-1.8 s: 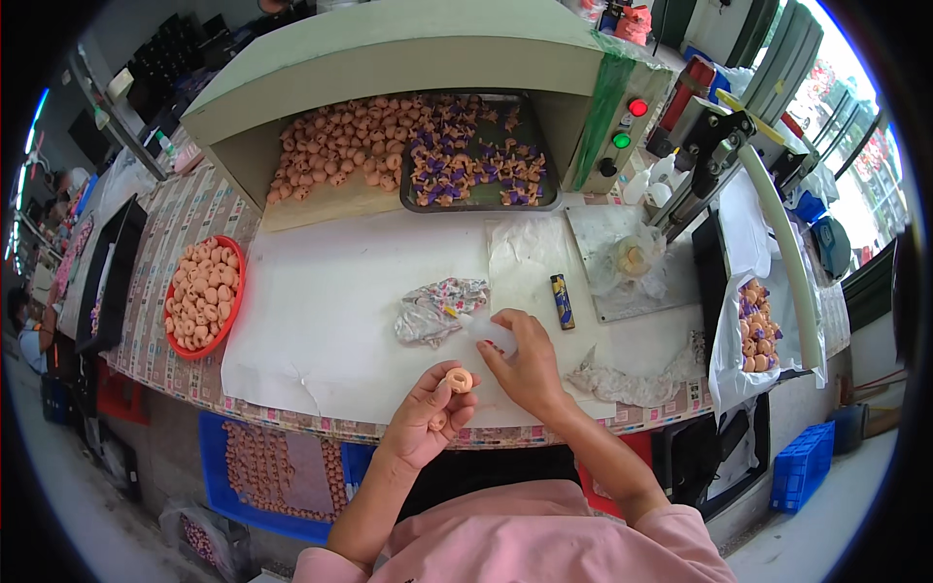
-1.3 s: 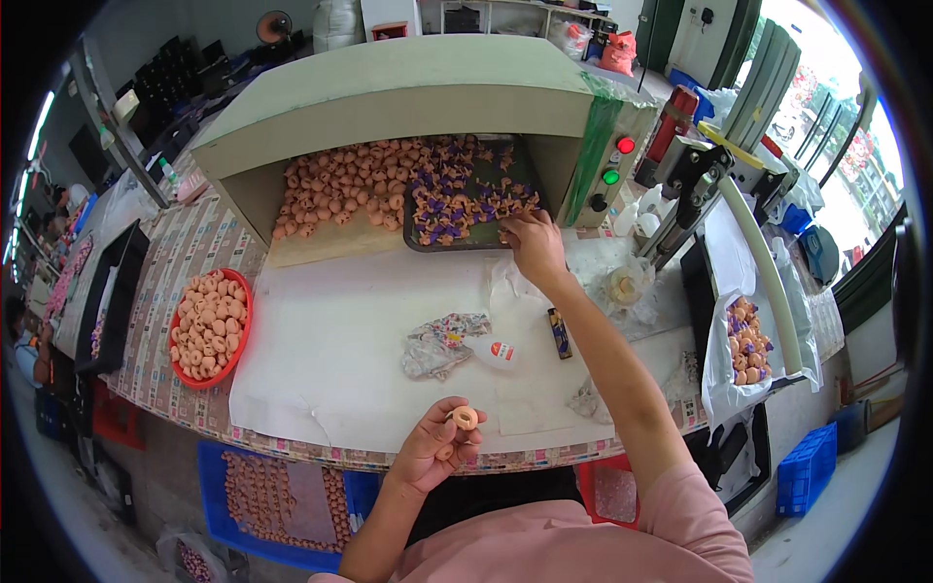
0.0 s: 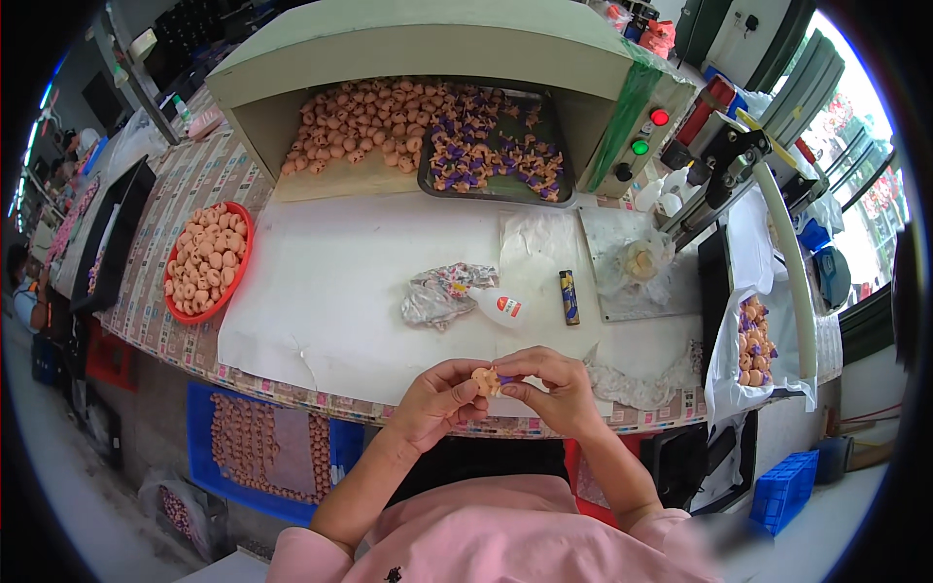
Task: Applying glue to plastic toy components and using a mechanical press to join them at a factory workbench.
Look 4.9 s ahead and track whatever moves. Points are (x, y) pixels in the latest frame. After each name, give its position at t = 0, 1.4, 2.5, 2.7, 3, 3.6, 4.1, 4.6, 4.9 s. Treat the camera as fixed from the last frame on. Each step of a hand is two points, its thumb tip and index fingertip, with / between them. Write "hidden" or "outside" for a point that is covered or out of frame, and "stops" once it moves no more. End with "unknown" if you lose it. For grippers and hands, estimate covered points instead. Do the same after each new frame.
peach plastic doll head: (481, 382) (485, 390) (541, 356) (602, 295) (644, 267) (644, 279) (641, 278) (640, 273) (641, 261)
purple and peach doll body: (500, 382) (511, 374) (588, 340) (643, 283) (672, 255) (693, 283) (680, 282) (674, 273) hidden
assembled purple and peach doll: (639, 261) (639, 261) (780, 347) (774, 359) hidden hidden hidden hidden hidden
long white press lever: (790, 262) (798, 107) (736, 90) (736, 90) (736, 90) (755, 117) (833, 99) (851, 258) (801, 286)
left hand: (471, 383)/(485, 365) (501, 391)/(510, 378) (589, 355)/(590, 343) (647, 301)/(643, 295) (675, 275)/(669, 263) (689, 295)/(689, 280) (682, 293)/(680, 276) (678, 284)/(675, 264) (645, 278)/(643, 273)
right hand: (509, 388)/(502, 367) (813, 134)/(823, 114) (785, 347)/(797, 340) (787, 352)/(799, 345) (774, 349)/(777, 340) (808, 170)/(834, 154) (873, 176)/(868, 175) (896, 251)/(877, 245) (807, 329)/(812, 293)

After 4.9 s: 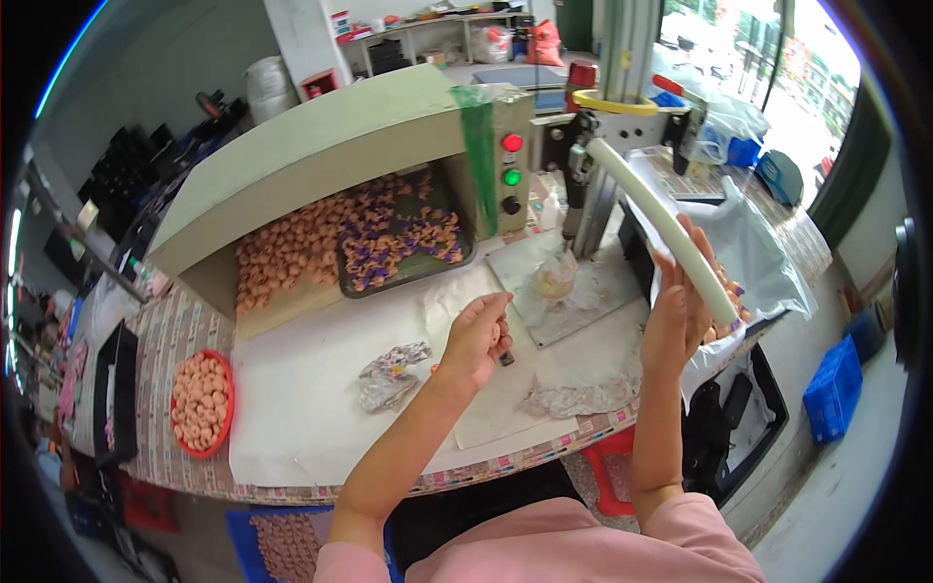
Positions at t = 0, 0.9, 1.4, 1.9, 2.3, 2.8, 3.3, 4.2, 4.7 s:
white glue bottle with yellow nozzle: (442, 377) (466, 392) (490, 430) (489, 431) (499, 435) (495, 439) (500, 436) (426, 371) (425, 372)
peach plastic doll head: hidden (370, 445) (392, 438) (392, 437) (394, 436) (398, 436) (400, 435) (389, 437) (379, 441)
long white press lever: (671, 230) (651, 209) stops
left hand: (502, 306)/(503, 301) (360, 450)/(366, 431) (384, 444)/(389, 425) (386, 443)/(388, 427) (392, 445)/(388, 427) (398, 447)/(391, 427) (401, 445)/(394, 427) (382, 445)/(386, 427) (369, 449)/(375, 430)
right hand: (662, 286)/(663, 240) (427, 417)/(429, 394) (426, 455)/(443, 429) (423, 455)/(442, 428) (435, 451)/(451, 430) (433, 456)/(452, 432) (443, 451)/(459, 429) (390, 373)/(387, 353) (402, 252)/(393, 239)

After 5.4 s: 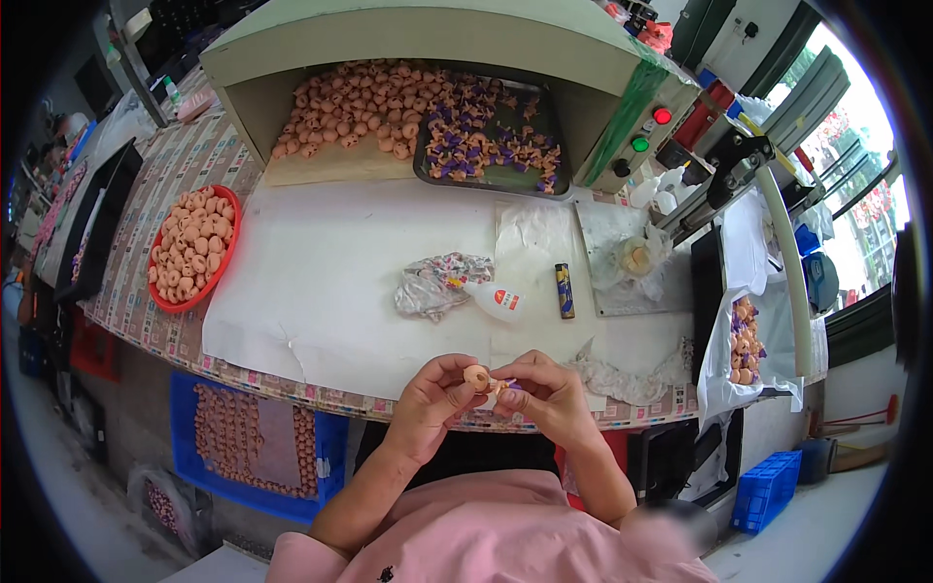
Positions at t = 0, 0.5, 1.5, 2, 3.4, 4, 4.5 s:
peach plastic doll head: (636, 258) (636, 258) (636, 258) (650, 275) hidden hidden hidden
peach plastic doll head: (475, 377) (495, 396) (502, 405) (500, 402) (650, 263) (660, 259) (644, 260)
purple and peach doll body: (503, 388) (516, 399) (534, 393) (531, 389) (646, 226) (647, 220) (635, 226)
long white press lever: (792, 262) (792, 262) (754, 83) (726, 88) (726, 88) (735, 66) (829, 193)
left hand: (471, 385)/(473, 364) (502, 403)/(502, 383) (515, 407)/(522, 391) (520, 408)/(528, 390) (638, 236)/(644, 222) (639, 230)/(640, 217) (628, 233)/(631, 226)
right hand: (503, 391)/(497, 373) (520, 402)/(521, 379) (810, 147)/(806, 127) (654, 284)/(671, 267) (761, 193)/(760, 174) (729, 63)/(737, 52) (881, 169)/(865, 138)

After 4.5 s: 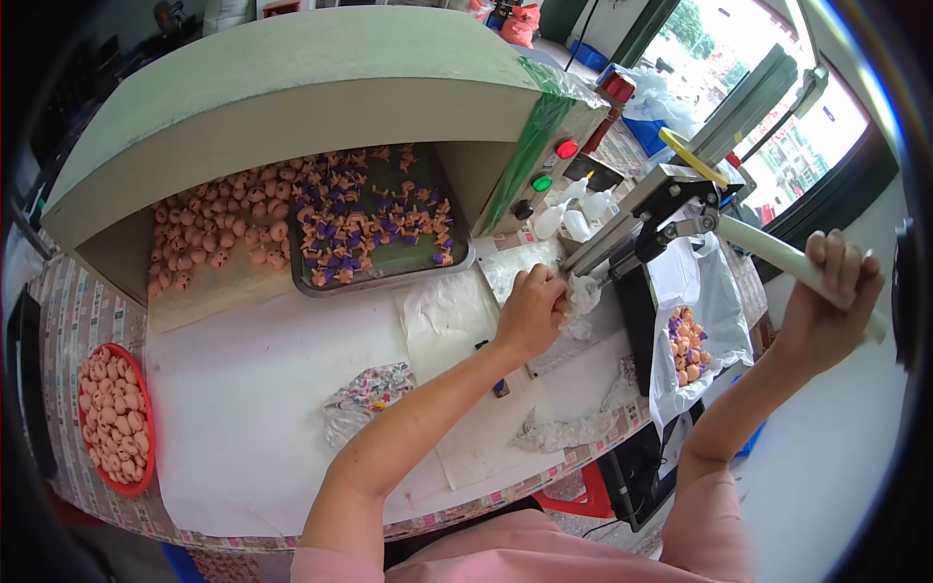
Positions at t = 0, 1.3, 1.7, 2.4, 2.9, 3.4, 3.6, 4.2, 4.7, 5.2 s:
long white press lever: (799, 265) (737, 332) stops
white plastic liner sheet: (697, 299) (703, 328) (689, 318) (686, 315) (694, 320) (679, 319) (676, 317) (669, 317) (676, 317) (690, 313)
left hand: (555, 312)/(558, 305) (485, 423)/(483, 402) (538, 431)/(531, 414) (475, 423)/(463, 404) (414, 457)/(401, 434) (415, 480)/(391, 462) (408, 491)/(385, 475) (405, 491)/(386, 477) (410, 499)/(389, 485) (413, 504)/(391, 489)
right hand: (878, 284)/(874, 265) (722, 323)/(732, 293) (677, 355)/(677, 349) (667, 298)/(664, 295) (708, 245)/(704, 243) (656, 232)/(653, 220) (649, 229)/(645, 218) (677, 228)/(674, 223) (687, 226)/(691, 223) (648, 228)/(642, 214)

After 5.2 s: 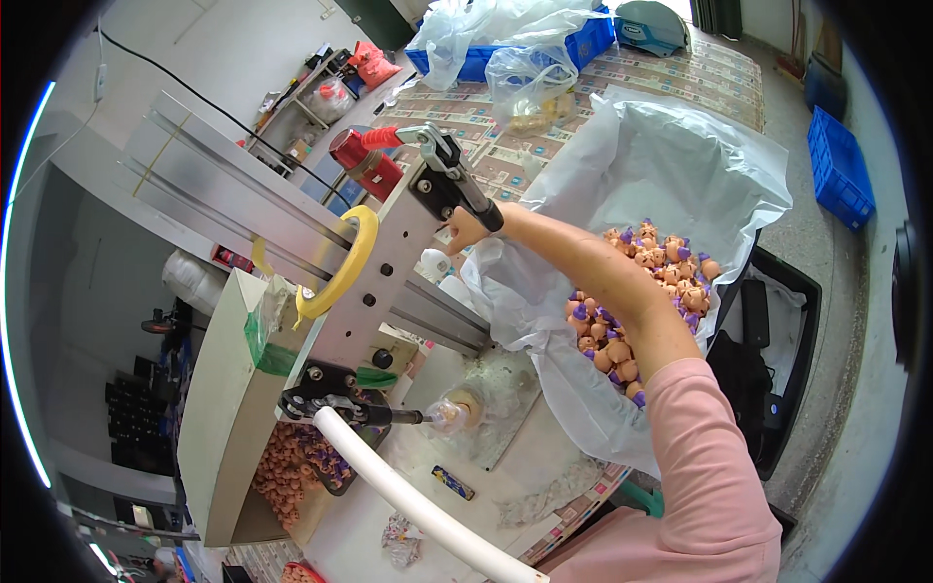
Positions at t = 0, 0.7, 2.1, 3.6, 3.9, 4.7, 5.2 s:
white plastic liner sheet: (634, 233) (638, 229) (588, 368) (500, 357) (494, 345) (511, 336) (511, 336)
left hand: outside outside outside outside outside (244, 461)/(237, 454) (262, 464)/(249, 459)
right hand: (452, 256)/(445, 237) (481, 193)/(485, 185) (591, 390)/(596, 361) (357, 362)/(374, 338) (353, 364)/(379, 331) (463, 528)/(452, 508) (452, 543)/(439, 529)

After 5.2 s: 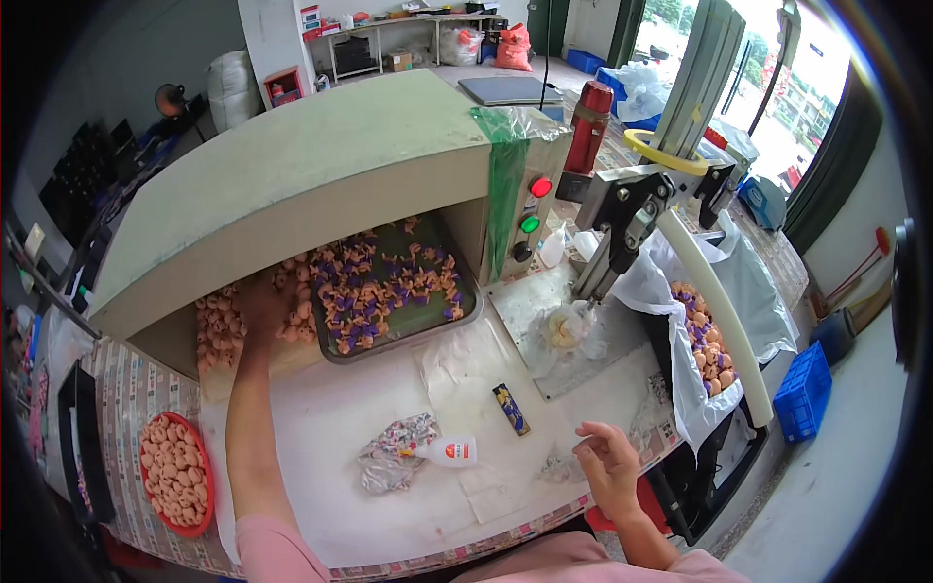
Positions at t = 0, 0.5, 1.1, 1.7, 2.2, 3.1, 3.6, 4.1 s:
white glue bottle with yellow nozzle: (450, 452) (450, 452) (450, 452) (458, 447) (500, 464) (528, 494) (537, 495) (536, 502)
handful of peach doll heads: hidden (252, 283) (326, 453) (381, 503) (405, 527) (448, 516) stops
left hand: (289, 273)/(272, 257) (265, 273)/(256, 258) (317, 433)/(318, 419) (360, 493)/(350, 471) (394, 521)/(395, 494) (447, 512)/(450, 491) (452, 514)/(452, 496) (464, 517)/(451, 496)
right hand: (583, 452)/(586, 429) (569, 483)/(565, 471) (540, 499)/(534, 494) (456, 476)/(451, 454) (490, 506)/(494, 482) (503, 529)/(518, 502) (513, 526)/(528, 501) (516, 534)/(530, 507)

